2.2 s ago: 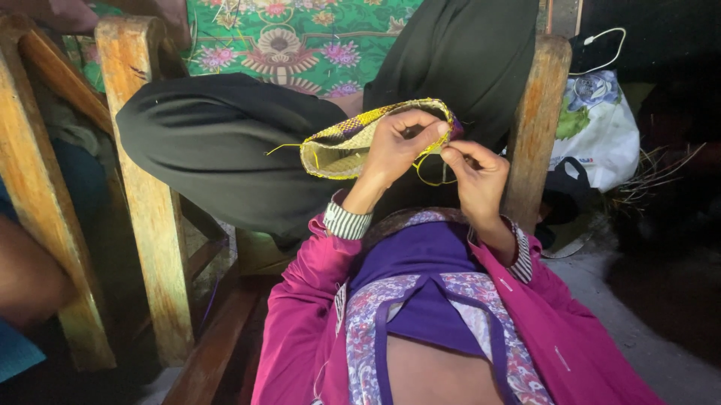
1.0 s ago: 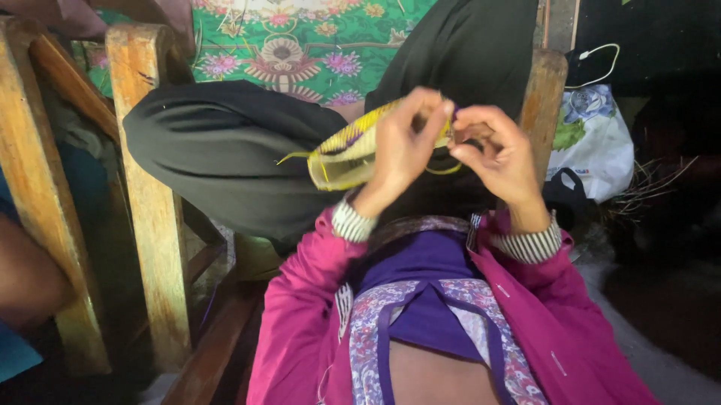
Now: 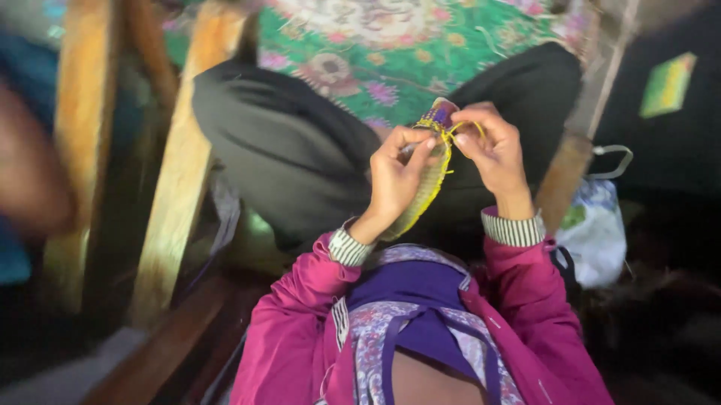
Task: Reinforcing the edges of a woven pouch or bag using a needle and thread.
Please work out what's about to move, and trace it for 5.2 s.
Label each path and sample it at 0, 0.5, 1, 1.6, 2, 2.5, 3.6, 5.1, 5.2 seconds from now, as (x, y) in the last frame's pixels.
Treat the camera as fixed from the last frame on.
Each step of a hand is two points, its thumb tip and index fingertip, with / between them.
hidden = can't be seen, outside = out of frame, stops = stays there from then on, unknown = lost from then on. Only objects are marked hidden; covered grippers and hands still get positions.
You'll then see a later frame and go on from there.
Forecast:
woven straw pouch: (430, 169) (411, 175) (410, 187) (417, 185) (415, 193) (411, 199) (416, 201) (425, 200) (426, 200)
needle with yellow thread: (460, 128) (386, 135) (426, 133) (447, 145) (444, 154) (444, 158) (451, 162) (438, 153) (438, 153)
left hand: (436, 142)/(433, 138) (358, 137)/(356, 137) (422, 144)/(420, 140) (431, 149)/(430, 146) (431, 155)/(431, 159) (422, 157)/(421, 163) (445, 168)/(448, 164) (446, 160)/(435, 162) (446, 159)/(434, 163)
right hand: (455, 139)/(454, 120) (446, 133)/(443, 128) (451, 134)/(440, 134) (472, 139)/(477, 129) (452, 151)/(471, 130) (451, 161)/(454, 156) (453, 169)/(452, 163) (463, 179)/(477, 177) (465, 179)/(478, 175)

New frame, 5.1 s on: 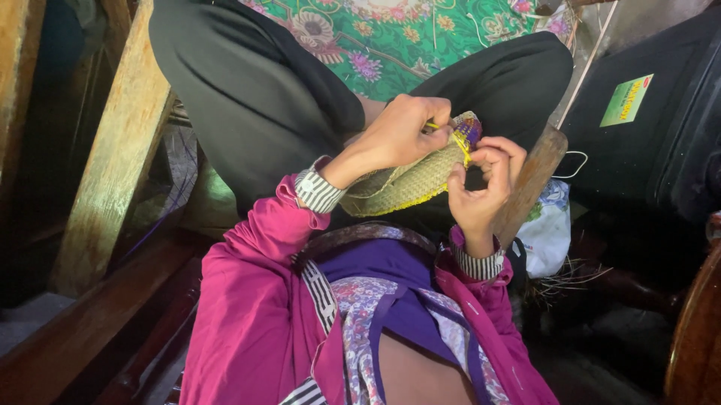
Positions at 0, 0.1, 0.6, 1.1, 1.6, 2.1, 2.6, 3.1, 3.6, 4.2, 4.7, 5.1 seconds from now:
woven straw pouch: (417, 175) (417, 176) (418, 172) (428, 167) (428, 158) (434, 155) (435, 153) (418, 107) (404, 80) (427, 88) (424, 91) (424, 93)
needle with yellow thread: (437, 126) (437, 127) (434, 126) (468, 105) (457, 113) (456, 115) (468, 97) (486, 98) (472, 139) (516, 123) (515, 183) (447, 203)
left hand: (445, 135)/(433, 136) (444, 134)/(432, 137) (440, 131)/(426, 132) (469, 116)/(472, 104) (447, 120)/(453, 114) (447, 123)/(454, 109) (459, 99)/(462, 91) (436, 129)/(442, 122) (442, 158)/(440, 142) (444, 161)/(448, 148) (451, 166)/(454, 156) (460, 168)/(462, 163)
right hand: (457, 158)/(473, 156) (458, 158)/(474, 155) (467, 154)/(477, 145) (479, 117)/(488, 106) (465, 117)/(482, 102) (464, 127)/(494, 112) (466, 113)/(515, 87) (494, 128)/(535, 88) (462, 156)/(473, 130) (548, 116)/(543, 112) (562, 182)/(564, 178) (451, 220)/(441, 217)

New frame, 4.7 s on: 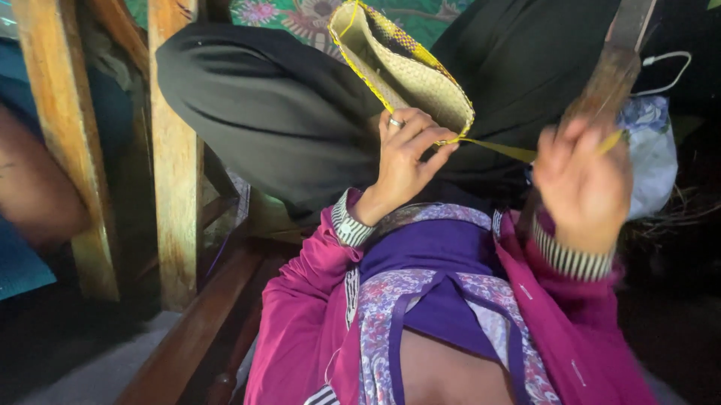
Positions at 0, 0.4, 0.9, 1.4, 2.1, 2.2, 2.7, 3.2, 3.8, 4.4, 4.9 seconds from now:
woven straw pouch: (403, 74) (405, 76) (405, 75) (406, 76) (404, 79) (404, 79) (406, 78) (404, 79) (401, 86) (401, 83) (397, 87)
needle with yellow thread: (530, 154) (470, 182) (473, 177) (473, 177) (477, 176) (476, 176) (477, 174) (479, 167) (474, 167) stops
left hand: (456, 147)/(454, 136) (466, 147)/(467, 141) (469, 148)/(471, 134) (467, 151)/(473, 136) (467, 150)/(474, 137) (466, 151)/(474, 137) (468, 151)/(471, 141) (464, 151)/(468, 138) (461, 158)/(466, 148) (464, 155)/(466, 142) (457, 155)/(462, 143)
right hand: (591, 141)/(593, 136) (478, 200)/(467, 198) (474, 194)/(466, 188) (475, 191)/(467, 186) (479, 193)/(473, 181) (480, 192)/(472, 181) (476, 192)/(471, 173) (481, 179)/(480, 163) (482, 183)/(481, 166) (477, 191)/(470, 173) (474, 187)/(473, 169)

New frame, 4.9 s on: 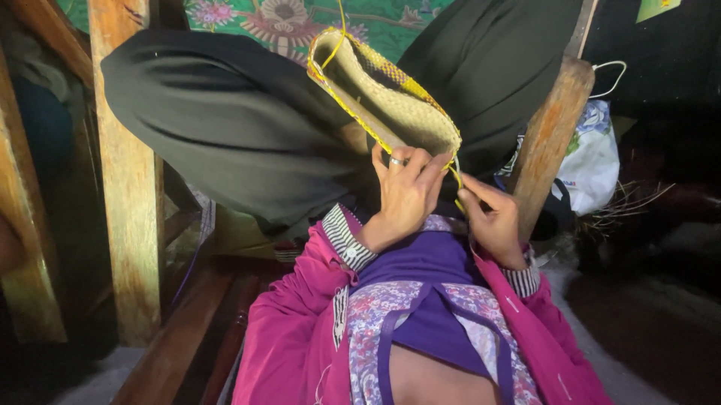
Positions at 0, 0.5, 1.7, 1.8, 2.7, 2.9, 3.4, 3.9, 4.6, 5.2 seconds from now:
woven straw pouch: (385, 97) (387, 97) (372, 195) (378, 207) (358, 214) (367, 202) (412, 193) (425, 178) (418, 177) (442, 112)
needle with yellow thread: (458, 179) (461, 190) (394, 215) (416, 237) (374, 221) (399, 195) (408, 203) (443, 179) (435, 191) (457, 159)
left hand: (448, 166)/(452, 154) (450, 173)/(455, 164) (379, 215)/(396, 208) (401, 237)/(409, 228) (354, 224)/(363, 216) (383, 208)/(380, 203) (379, 217)/(387, 211) (385, 214)/(397, 204) (396, 206)/(388, 201) (418, 193)/(424, 183)
right hand: (462, 196)/(461, 178) (465, 177)/(463, 168) (437, 194)/(427, 194) (443, 219)/(437, 215) (396, 219)/(388, 213) (408, 188)/(401, 189) (439, 196)/(429, 194) (455, 184)/(444, 177) (443, 201)/(444, 201) (503, 145)/(502, 137)

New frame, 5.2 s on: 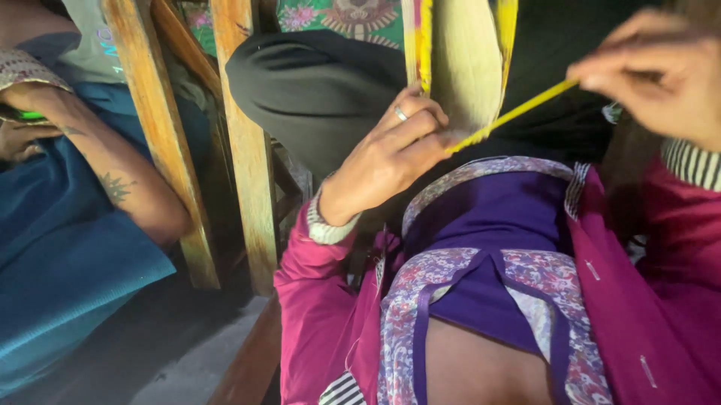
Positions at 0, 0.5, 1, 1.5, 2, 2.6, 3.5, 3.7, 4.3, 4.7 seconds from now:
woven straw pouch: (462, 62) (473, 76) (463, 79) (458, 77) (460, 74) (467, 77) (470, 69) (477, 69) (475, 71) (469, 75)
needle with yellow thread: (524, 108) (525, 94) (526, 84) (515, 91) (517, 91) (534, 84) (476, 129) (473, 124) (473, 114) (471, 123)
left hand: (452, 153)/(455, 142) (471, 164)/(487, 135) (480, 156)/(467, 142) (478, 154)/(479, 134) (476, 149)/(473, 137) (468, 167)/(466, 152) (466, 167)/(467, 160) (469, 168)/(468, 162) (467, 171)/(471, 154) (462, 168)/(456, 160)
right hand: (583, 78)/(579, 68) (545, 71)/(541, 69) (547, 63)/(549, 58) (539, 69)/(538, 65) (541, 69)/(538, 69) (568, 40)/(559, 41) (475, 130)/(467, 126) (471, 126)/(479, 126) (481, 116)/(484, 106) (478, 135)/(468, 122)

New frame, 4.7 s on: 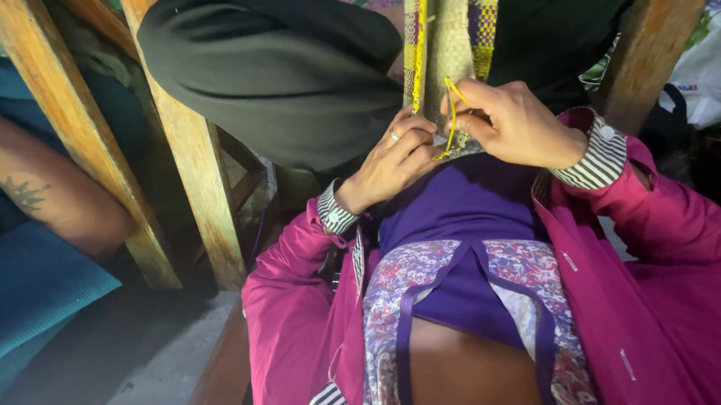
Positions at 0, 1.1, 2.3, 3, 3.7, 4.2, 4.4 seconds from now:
woven straw pouch: (451, 56) (471, 73) (406, 56) (429, 117) (446, 114) stops
needle with yellow thread: (453, 110) (515, 137) (418, 44) (454, 66) (457, 81) (462, 75) (455, 61)
left hand: (442, 159)/(437, 150) (460, 180)/(460, 175) (430, 127)/(434, 113) (437, 130)/(442, 115) (448, 128)/(450, 113) (449, 133)/(451, 120) (440, 138)/(442, 123)
right hand: (460, 124)/(451, 110) (482, 140)/(493, 128) (435, 97)/(424, 89) (455, 92)/(445, 83) (470, 95)/(466, 73) (462, 104)/(448, 84) (459, 78)/(452, 77)

